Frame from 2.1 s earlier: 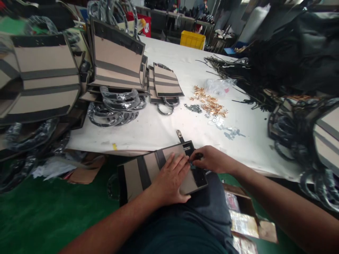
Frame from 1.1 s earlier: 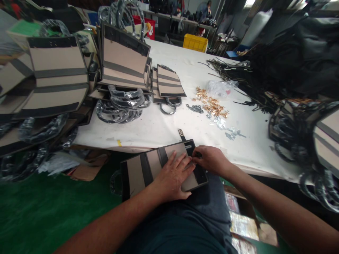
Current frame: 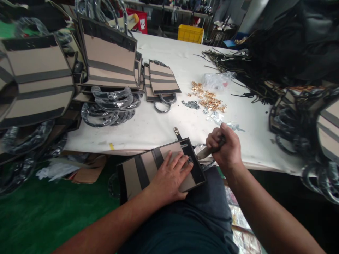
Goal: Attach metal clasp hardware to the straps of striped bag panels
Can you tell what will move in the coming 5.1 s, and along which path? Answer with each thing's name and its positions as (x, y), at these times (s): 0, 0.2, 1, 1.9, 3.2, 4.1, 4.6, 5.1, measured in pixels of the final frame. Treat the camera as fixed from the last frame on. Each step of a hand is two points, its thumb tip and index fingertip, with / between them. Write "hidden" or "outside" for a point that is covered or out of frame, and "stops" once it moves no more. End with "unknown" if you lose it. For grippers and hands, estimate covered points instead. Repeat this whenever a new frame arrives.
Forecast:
black bag panel with beige striped lining: (159, 170) (160, 170) (158, 172) (154, 175) (164, 175) (163, 221) (174, 218) hidden
tape-wrapped hand tool: (211, 147) (205, 148) (205, 150) (186, 162) (213, 202) hidden hidden hidden
left hand: (192, 195)/(193, 164) (192, 195)/(193, 164) (191, 194)/(192, 165) (189, 195)/(192, 163) (187, 192)/(195, 183) unknown
right hand: (224, 124)/(222, 138) (217, 126)/(215, 139) (222, 131)/(219, 143) (174, 157)/(185, 170) (217, 175)/(211, 184) (269, 139)/(233, 162) (302, 100)/(241, 125) unknown

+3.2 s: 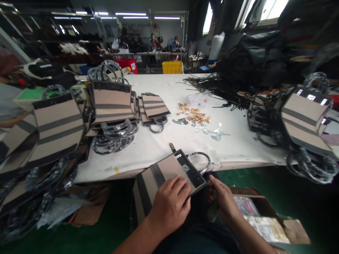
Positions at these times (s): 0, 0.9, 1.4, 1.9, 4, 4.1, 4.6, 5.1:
black bag panel with beige striped lining: (165, 185) (158, 194) (161, 186) (187, 199) (175, 216) (175, 216) (169, 208) (166, 200)
tape-wrapped hand tool: (213, 203) hidden hidden hidden hidden hidden hidden (217, 188)
left hand: (187, 196)/(192, 187) (110, 171)/(112, 158) unknown
right hand: (210, 176)/(209, 187) (209, 138)/(201, 156) (209, 118)/(194, 133) (188, 121)/(189, 141) (180, 181)/(188, 186) (179, 180)/(188, 186) (177, 174)/(190, 185) (187, 158)/(199, 171)

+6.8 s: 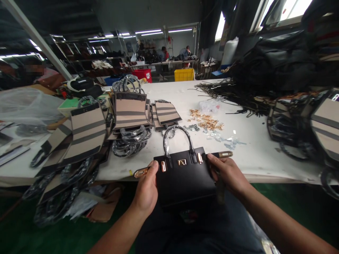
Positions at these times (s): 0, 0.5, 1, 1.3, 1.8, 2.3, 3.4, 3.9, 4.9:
black bag panel with beige striped lining: (185, 181) (186, 176) (184, 172) (185, 171) stops
tape-wrapped hand tool: (219, 189) (219, 188) (215, 209) (192, 203) (196, 144) (183, 140) (177, 145) (177, 146) (184, 136)
left hand: (155, 162)/(161, 161) (170, 162)/(171, 155) (171, 161)/(176, 158) (170, 162)/(178, 160) (173, 164)/(177, 162) (178, 164)/(177, 163) (178, 163)/(177, 163) (179, 164)/(176, 163) (177, 159)/(173, 161)
right hand: (209, 155)/(216, 178) (202, 157)/(206, 170) (207, 171)/(205, 176) (190, 211)/(185, 203) (197, 152)/(197, 145) (183, 129)/(184, 130) (172, 134)/(176, 135) (172, 134)/(176, 135) (183, 123)/(186, 125)

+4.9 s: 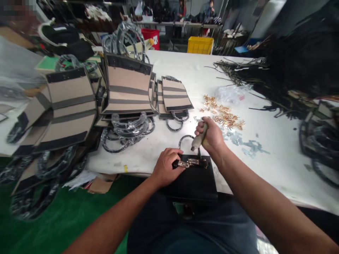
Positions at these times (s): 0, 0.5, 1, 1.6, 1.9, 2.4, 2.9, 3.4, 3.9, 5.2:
black bag panel with beige striped lining: (192, 181) (210, 202) hidden hidden outside (238, 218) (249, 214) (247, 214) (244, 213) (239, 214)
tape-wrapped hand tool: (200, 138) (203, 206) hidden hidden (254, 208) (215, 160) (231, 160) (225, 184) (221, 196) (196, 187)
left hand: (184, 165)/(180, 166) (177, 171)/(183, 178) unknown
right hand: (202, 119)/(205, 123) (186, 212)/(191, 186) unknown

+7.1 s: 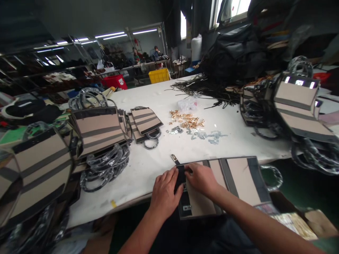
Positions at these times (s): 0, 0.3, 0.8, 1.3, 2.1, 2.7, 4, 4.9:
black bag panel with beige striped lining: (220, 187) (216, 185) (213, 179) (215, 188) (217, 191) (214, 195) (218, 193) (219, 191)
small silver backing plate: hidden hidden hidden hidden (213, 141) (178, 172) (179, 172) (182, 171)
left hand: (180, 185)/(180, 171) (179, 184)/(178, 169) (176, 182)/(178, 170) (177, 184)/(178, 169) (182, 189)/(178, 171) (184, 190)/(177, 171) (174, 174)/(174, 163) (180, 172)/(177, 174)
right hand: (187, 172)/(186, 171) (188, 178)/(183, 172) (187, 179)/(180, 171) (192, 167)/(190, 164) (213, 145)/(214, 146) (181, 172)/(180, 173) (184, 172)/(184, 169) (182, 161)/(184, 161)

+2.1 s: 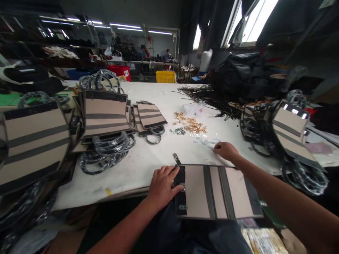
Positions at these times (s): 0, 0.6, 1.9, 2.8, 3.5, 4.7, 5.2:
tape-wrapped hand tool: hidden (208, 180) hidden (211, 179) (200, 159) (187, 156) (192, 156)
small silver backing plate: (216, 147) (180, 169) (181, 170) (184, 170) (184, 169) hidden (184, 171)
left hand: (182, 186)/(180, 168) (183, 187)/(179, 168) (176, 171)/(176, 161) (181, 170)/(178, 171) stops
right hand: (215, 150)/(215, 152) (184, 170)/(182, 170) (185, 170)/(185, 168) (187, 159)/(188, 160) (204, 145)/(206, 154) (178, 155)/(184, 162) (187, 149)/(193, 157)

